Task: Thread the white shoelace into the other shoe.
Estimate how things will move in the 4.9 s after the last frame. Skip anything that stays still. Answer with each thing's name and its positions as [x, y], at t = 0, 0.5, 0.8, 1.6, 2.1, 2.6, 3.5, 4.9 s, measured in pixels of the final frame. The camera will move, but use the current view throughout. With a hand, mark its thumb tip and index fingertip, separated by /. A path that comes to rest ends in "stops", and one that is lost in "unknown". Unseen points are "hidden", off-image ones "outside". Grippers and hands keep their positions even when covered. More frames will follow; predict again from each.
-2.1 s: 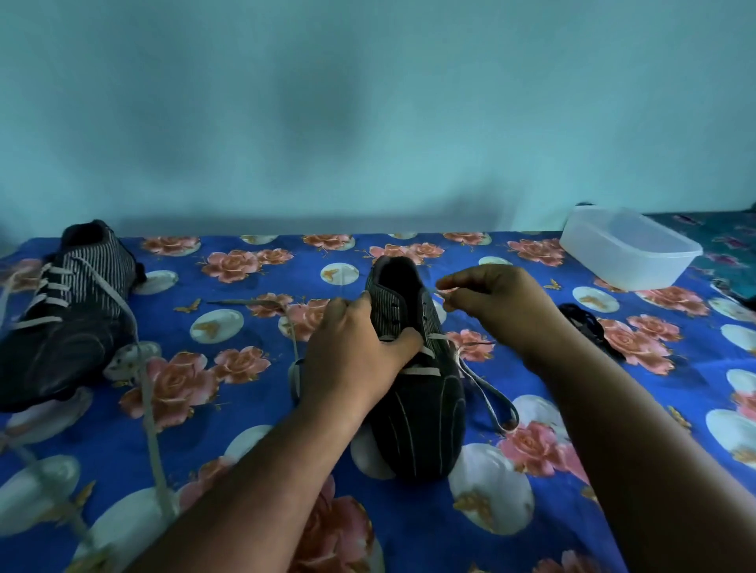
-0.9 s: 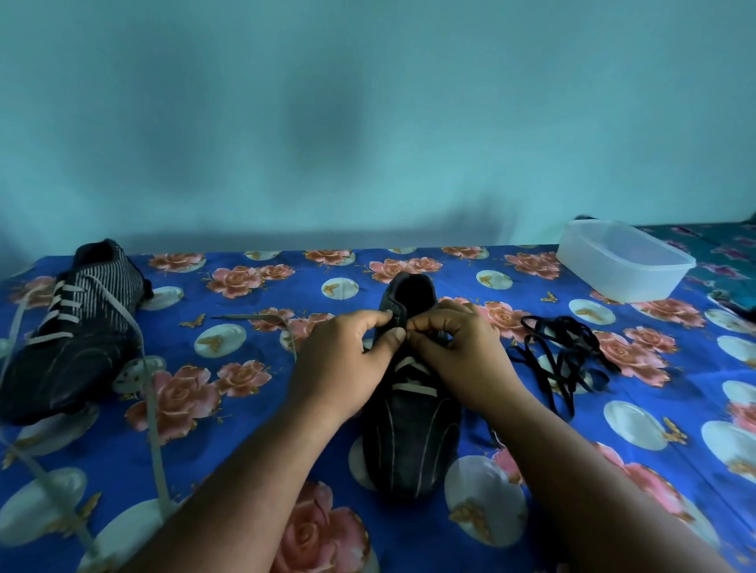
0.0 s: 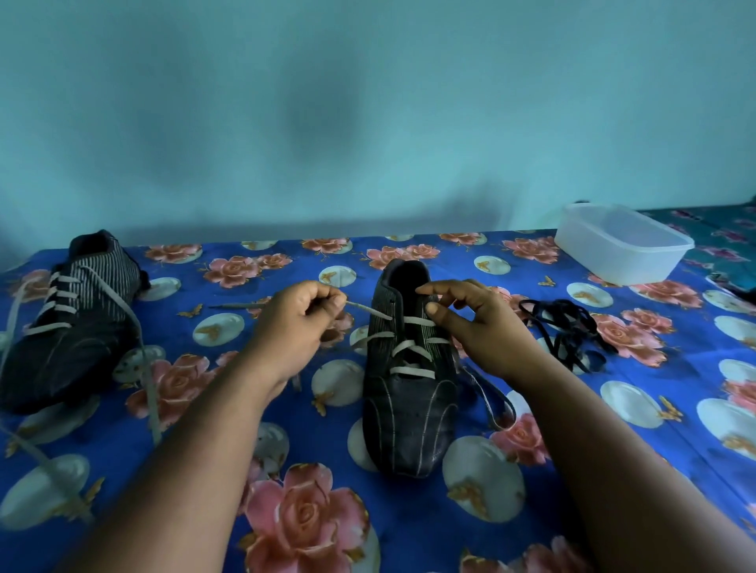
white shoelace: [396, 325] [412, 343] [395, 327] [377, 317] [406, 346] [402, 347] [398, 344] [390, 324]
left hand: [337, 298]/[343, 302] [387, 317]/[378, 316] [319, 285]/[317, 296] [283, 272]/[277, 286] [387, 316]/[378, 317] [392, 304]/[355, 341] [385, 318]/[381, 324] [370, 307]/[393, 307]
right hand: [430, 306]/[419, 291] [424, 311]/[418, 291] [426, 310]/[420, 292] [428, 310]/[420, 293] [417, 320]/[412, 304] [405, 325]/[400, 319] [410, 327]/[407, 289] [400, 319]/[401, 318]

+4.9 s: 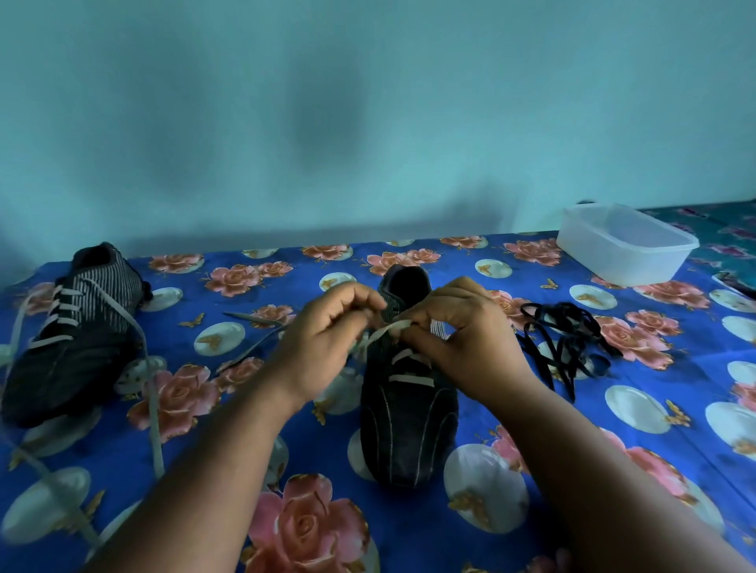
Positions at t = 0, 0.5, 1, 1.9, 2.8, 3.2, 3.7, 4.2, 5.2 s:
white shoelace: [387, 331] [424, 328] [439, 309] [416, 323] [413, 343] [415, 335] [399, 279] [404, 296] [422, 321]
left hand: [367, 314]/[390, 314] [398, 339]/[404, 342] [393, 329]/[401, 339] [404, 328]/[403, 334] [411, 326]/[410, 329] [414, 320]/[409, 329] [309, 279]/[314, 281] [367, 286]/[363, 303] [414, 312]/[413, 308]
right hand: [397, 326]/[399, 324] [447, 285]/[447, 295] [532, 286]/[526, 275] [422, 331]/[415, 305] [420, 330]/[423, 343] [426, 321]/[430, 342] [486, 261]/[481, 291] [449, 289]/[438, 306] [445, 289]/[436, 299]

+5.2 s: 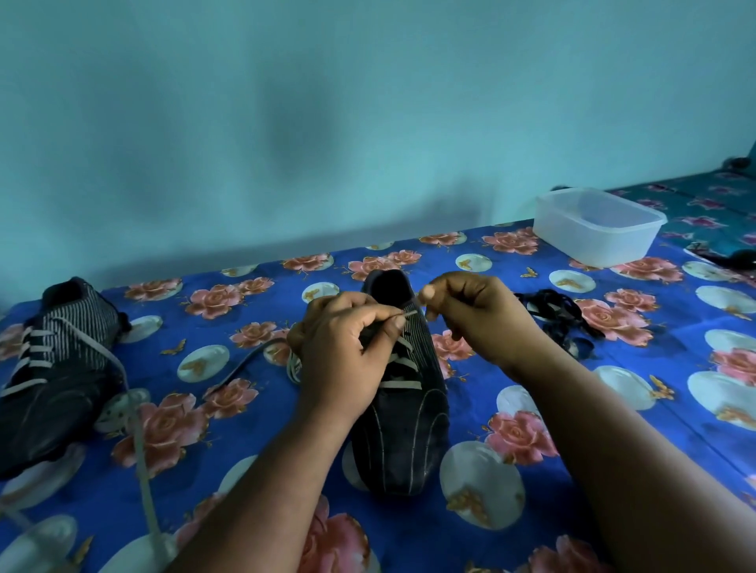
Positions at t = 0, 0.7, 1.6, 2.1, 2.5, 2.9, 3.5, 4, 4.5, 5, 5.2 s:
white shoelace: [405, 325] [401, 352] [404, 358] [405, 353] [416, 332] [402, 341] [399, 344] [407, 342] [395, 351] [394, 352] [408, 346]
left hand: [396, 317]/[395, 312] [391, 327]/[391, 330] [390, 338]/[397, 334] [398, 331]/[393, 295] [395, 340]/[368, 291] [385, 352]/[363, 291] [392, 349]/[360, 296] [392, 356]/[363, 318] [346, 332]/[346, 350] [336, 307]/[324, 306] [363, 317]/[372, 292]
right hand: [424, 291]/[417, 301] [424, 305]/[414, 304] [420, 305]/[412, 310] [416, 332]/[421, 333] [511, 268]/[512, 276] [419, 335]/[423, 330] [441, 300]/[442, 285] [449, 300]/[458, 304] [428, 322]/[429, 330] [488, 259]/[489, 273] [507, 281]/[508, 279]

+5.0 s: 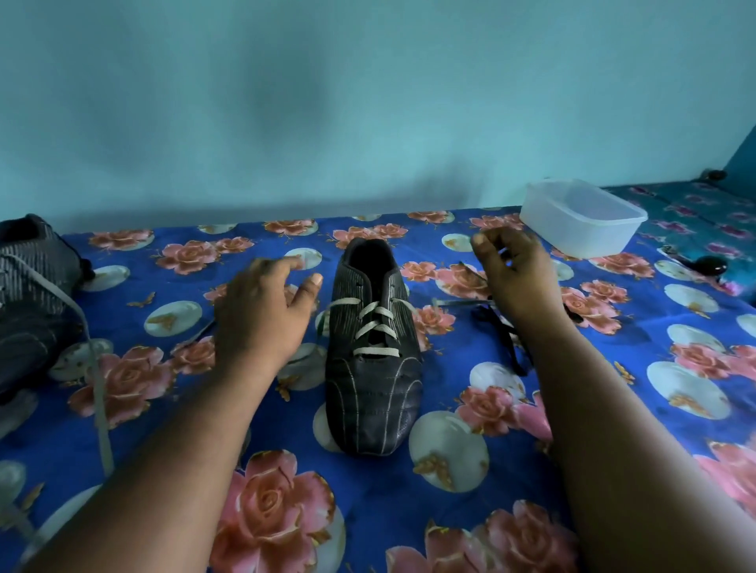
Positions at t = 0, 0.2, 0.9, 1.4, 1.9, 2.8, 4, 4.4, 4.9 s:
black shoe with striped sides: [373, 353] [373, 353] [382, 368] [390, 378] stops
white shoelace: [374, 321] [389, 318] [383, 329] [383, 335] [383, 337] [388, 327] [380, 329] stops
left hand: [320, 270]/[307, 270] [347, 283]/[358, 259] [344, 302]/[356, 280] [353, 302]/[359, 285] [353, 308]/[353, 291] [362, 296]/[350, 302] [341, 292]/[336, 308] [345, 298]/[349, 301] [333, 294]/[341, 299]
right hand: [477, 236]/[476, 251] [492, 262]/[493, 260] [443, 279]/[444, 283] [374, 297]/[370, 294] [372, 307]/[363, 305] [395, 286]/[381, 288] [396, 281]/[391, 282] [391, 309]/[393, 313] [396, 303]/[380, 276]

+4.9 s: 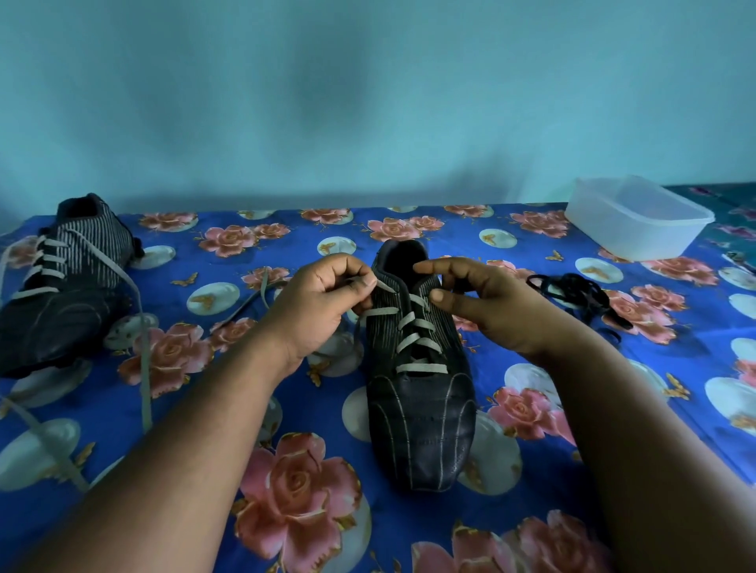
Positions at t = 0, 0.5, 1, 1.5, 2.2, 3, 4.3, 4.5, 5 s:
white shoelace: [408, 319] [409, 322] [400, 323] [401, 322] [404, 321] [407, 321] [405, 344] [415, 339] [439, 290]
left hand: [367, 282]/[375, 288] [386, 270]/[389, 310] [389, 284]/[391, 318] [390, 285]/[386, 307] [381, 259]/[376, 315] [388, 298]/[384, 292] [408, 289]/[387, 329] [424, 286]/[403, 335] [420, 291]/[425, 298]
right hand: [431, 296]/[415, 267] [420, 299]/[410, 291] [416, 302]/[423, 313] [413, 298]/[406, 309] [414, 302]/[413, 303] [427, 288]/[417, 297] [397, 331]/[399, 303] [410, 300]/[409, 308] [477, 231]/[472, 246]

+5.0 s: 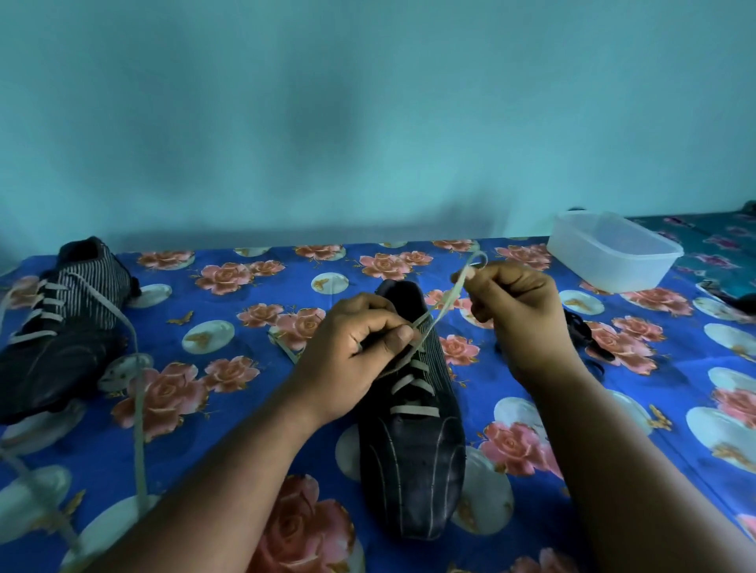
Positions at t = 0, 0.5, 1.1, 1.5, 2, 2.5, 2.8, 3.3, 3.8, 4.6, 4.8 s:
white shoelace: [428, 328] [443, 326] [456, 329] [433, 371] [423, 354] [415, 349] [424, 343] [421, 352] [422, 358] [420, 362] [425, 345]
left hand: [409, 330]/[414, 337] [411, 333]/[422, 351] [402, 336]/[405, 359] [373, 283]/[393, 288] [410, 307]/[416, 313] [416, 312]/[416, 313] [411, 311]/[410, 310] [410, 320]/[410, 324] [408, 330]/[412, 329] [393, 323]/[408, 304] [388, 326]/[410, 315]
right hand: [461, 273]/[457, 287] [549, 260]/[546, 269] [596, 282]/[598, 287] [507, 250]/[509, 261] [438, 294]/[440, 304] [429, 312]/[418, 317] [432, 312]/[426, 309] [431, 327]/[419, 322] [435, 332]/[427, 326] [449, 315]/[450, 327] [523, 279]/[512, 289]

